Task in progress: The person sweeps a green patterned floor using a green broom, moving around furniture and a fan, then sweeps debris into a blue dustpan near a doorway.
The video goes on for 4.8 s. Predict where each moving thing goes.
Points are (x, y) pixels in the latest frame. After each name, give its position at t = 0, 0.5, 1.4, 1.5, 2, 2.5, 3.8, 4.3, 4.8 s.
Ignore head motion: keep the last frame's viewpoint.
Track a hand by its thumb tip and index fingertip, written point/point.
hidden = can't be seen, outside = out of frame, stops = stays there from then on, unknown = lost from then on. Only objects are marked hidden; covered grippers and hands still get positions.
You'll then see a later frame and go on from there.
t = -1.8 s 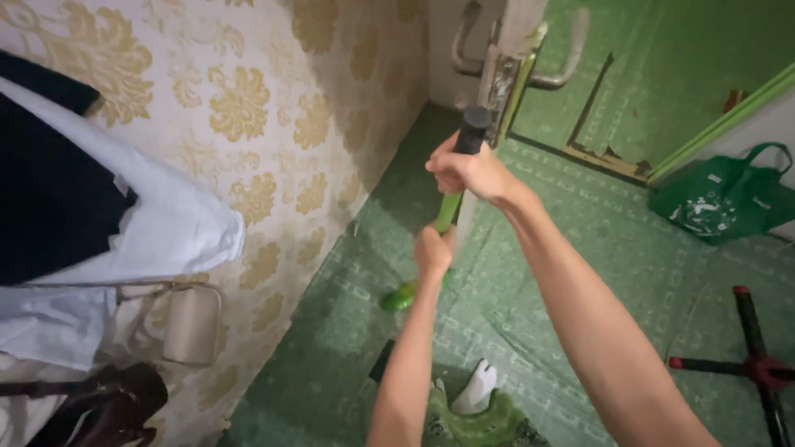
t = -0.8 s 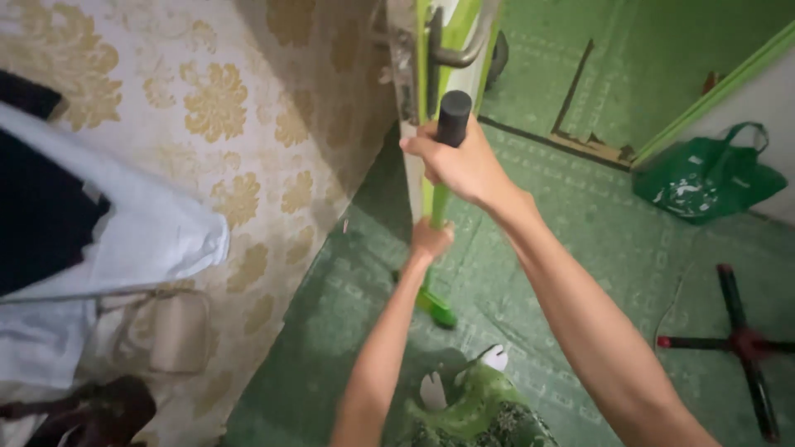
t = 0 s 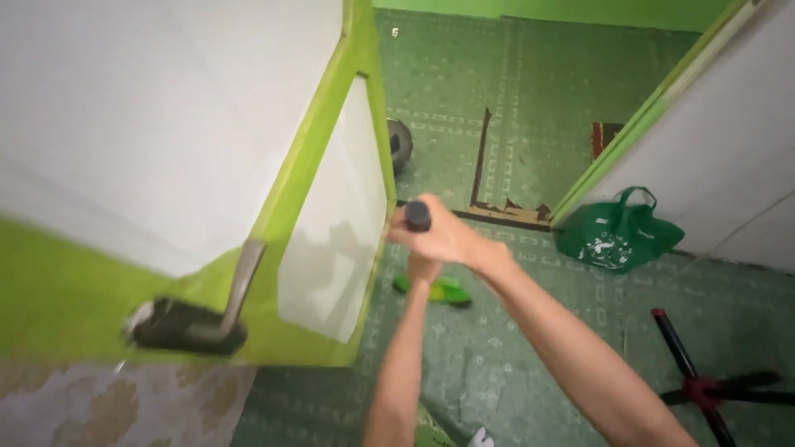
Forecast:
green broom with black grip: (426, 258) (424, 144) (472, 41) (471, 29) outside outside outside outside outside
left hand: (432, 254)/(434, 246) (443, 155)/(440, 158) (486, 53)/(475, 58) (485, 48)/(476, 53) outside/(515, 7) outside outside outside outside
right hand: (389, 239)/(402, 248) (386, 79)/(407, 95) outside outside outside outside outside outside outside

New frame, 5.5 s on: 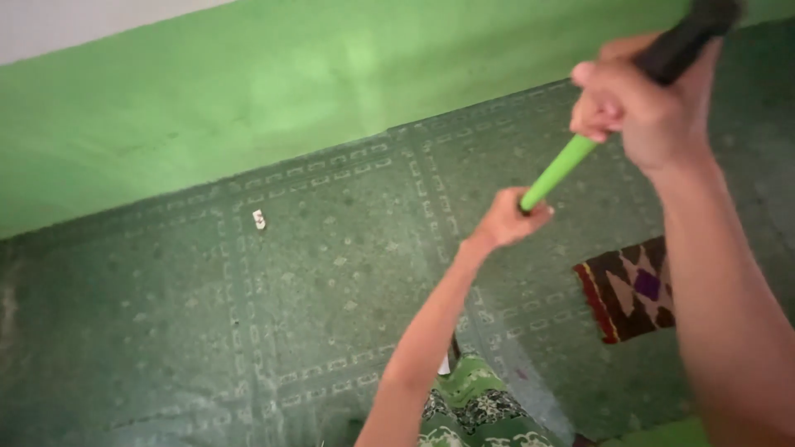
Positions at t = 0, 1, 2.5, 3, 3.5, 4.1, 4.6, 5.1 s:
green broom with black grip: (530, 201) (386, 191) (329, 29) outside outside outside (146, 49) (37, 45)
left hand: (548, 218)/(538, 216) (387, 201)/(388, 192) (345, 65)/(342, 56) outside/(397, 1) (298, 47)/(294, 45) (243, 28)/(239, 33) (190, 75)/(189, 78) (90, 69)/(86, 77)
right hand: (584, 65)/(627, 114) (447, 168)/(450, 172) outside outside outside outside outside outside

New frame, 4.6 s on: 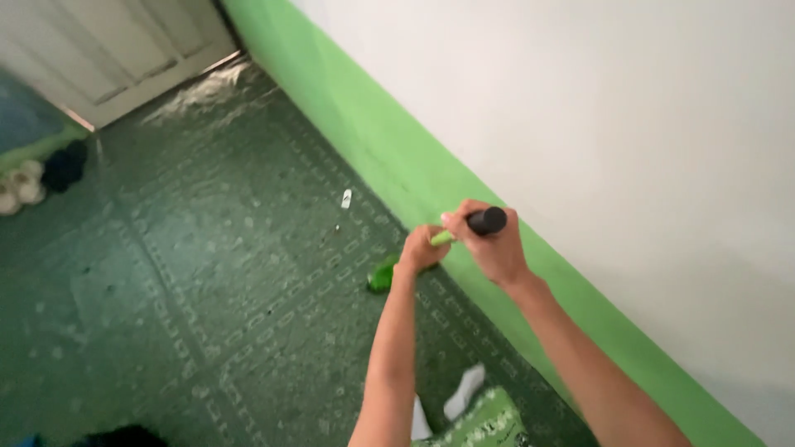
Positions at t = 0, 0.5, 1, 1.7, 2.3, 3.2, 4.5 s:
green broom with black grip: (434, 241) (364, 187) (234, 367) (250, 444) (303, 276) (147, 361) (30, 304)
left hand: (448, 245)/(445, 241) (389, 188)/(380, 188) (258, 345)/(260, 353) (273, 427)/(268, 430) (300, 249)/(303, 248) (181, 359)/(181, 365) (86, 311)/(92, 317)
right hand: (445, 218)/(456, 237) (371, 112)/(395, 129) (154, 284)/(197, 283) (211, 416)/(239, 402) (268, 297)/(272, 288) (91, 319)/(109, 323) outside

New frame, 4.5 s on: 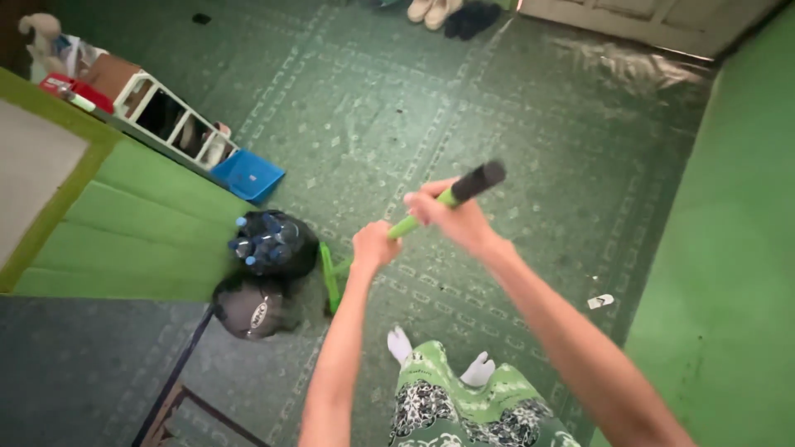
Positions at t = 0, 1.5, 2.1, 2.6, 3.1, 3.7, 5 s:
green broom with black grip: (389, 235) (316, 130) (465, 91) outside (297, 19) outside outside
left hand: (396, 239)/(392, 240) (329, 152)/(331, 151) (490, 119)/(485, 118) (464, 11)/(464, 24) (314, 58)/(314, 56) (415, 33)/(424, 37) outside
right hand: (407, 200)/(419, 222) (318, 105)/(321, 121) (442, 23)/(445, 36) outside outside outside outside

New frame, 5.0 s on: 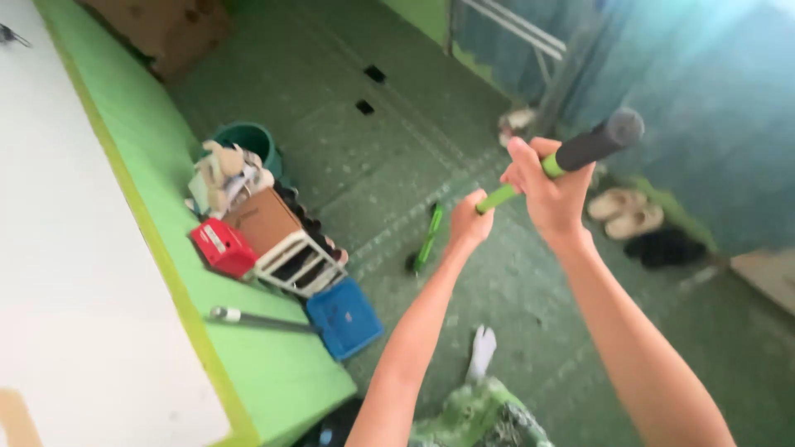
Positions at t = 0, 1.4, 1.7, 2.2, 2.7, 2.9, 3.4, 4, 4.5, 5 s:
green broom with black grip: (482, 206) outside outside outside outside outside outside outside outside outside
left hand: (490, 205)/(490, 210) (295, 1)/(296, 4) outside outside outside outside outside outside outside outside
right hand: (512, 143)/(527, 189) outside outside outside outside outside outside outside outside outside

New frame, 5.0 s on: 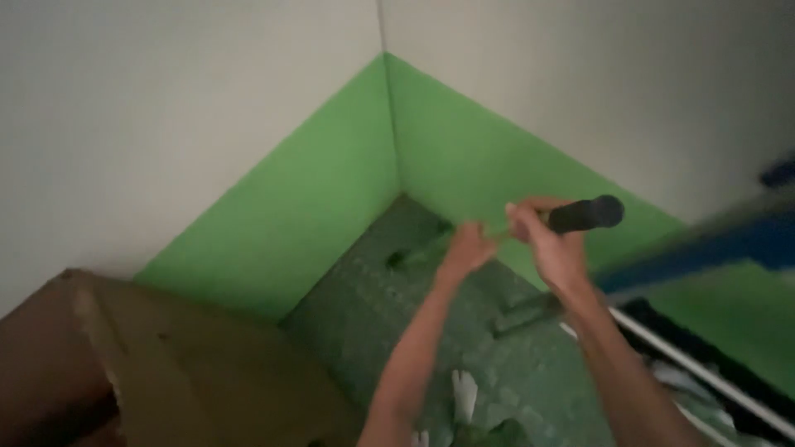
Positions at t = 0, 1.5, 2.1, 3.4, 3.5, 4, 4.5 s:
green broom with black grip: (487, 237) (479, 356) outside outside outside outside outside
left hand: (501, 243)/(491, 244) (477, 359)/(468, 342) outside outside outside outside outside
right hand: (511, 203)/(513, 222) (522, 378)/(519, 387) outside outside outside outside outside

